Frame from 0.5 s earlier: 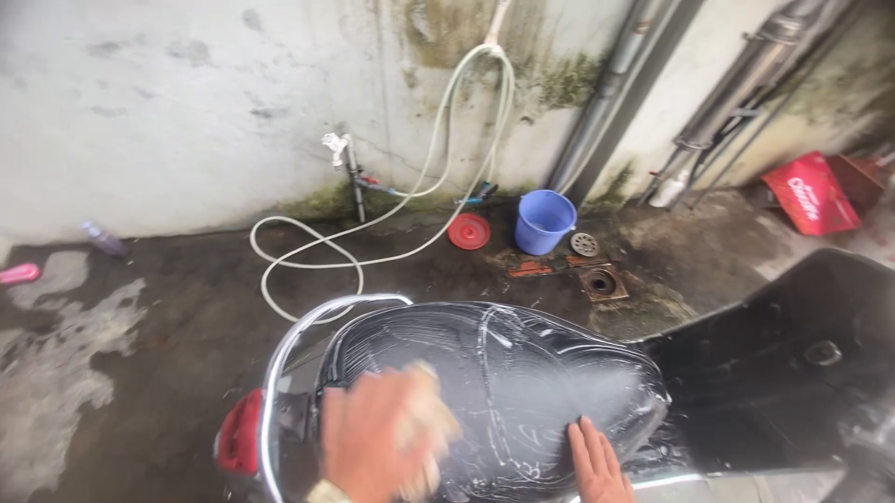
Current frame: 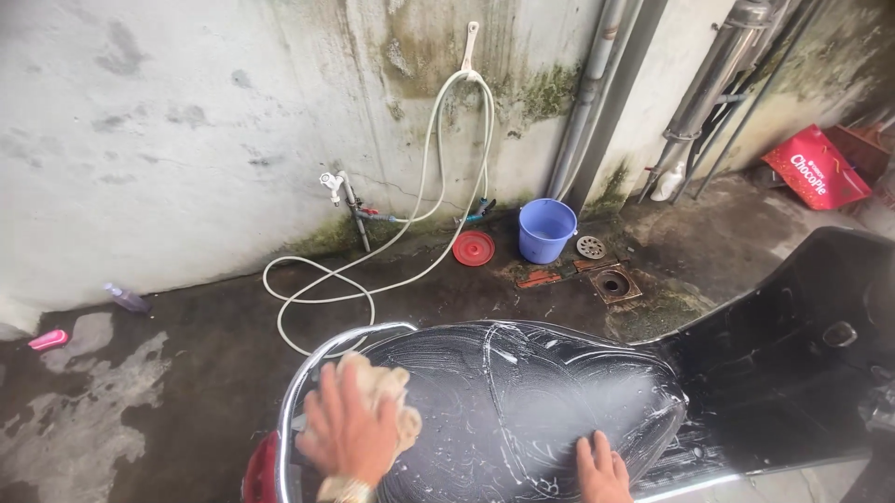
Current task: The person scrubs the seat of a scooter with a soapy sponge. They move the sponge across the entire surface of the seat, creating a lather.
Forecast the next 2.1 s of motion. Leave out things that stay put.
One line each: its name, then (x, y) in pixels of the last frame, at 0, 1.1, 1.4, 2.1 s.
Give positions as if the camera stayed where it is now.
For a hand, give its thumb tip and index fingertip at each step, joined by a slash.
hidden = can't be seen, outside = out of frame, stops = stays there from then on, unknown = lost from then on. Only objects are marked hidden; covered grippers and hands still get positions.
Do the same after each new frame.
beige soapy sponge cloth: (375, 405) (339, 437) (357, 465) (440, 496)
left hand: (386, 391)/(351, 358) (366, 442)/(338, 420) (386, 475)/(357, 448) (486, 499)/outside
right hand: (574, 488)/(582, 439) (588, 455)/(584, 439) (585, 458)/(585, 440) outside/(587, 438)

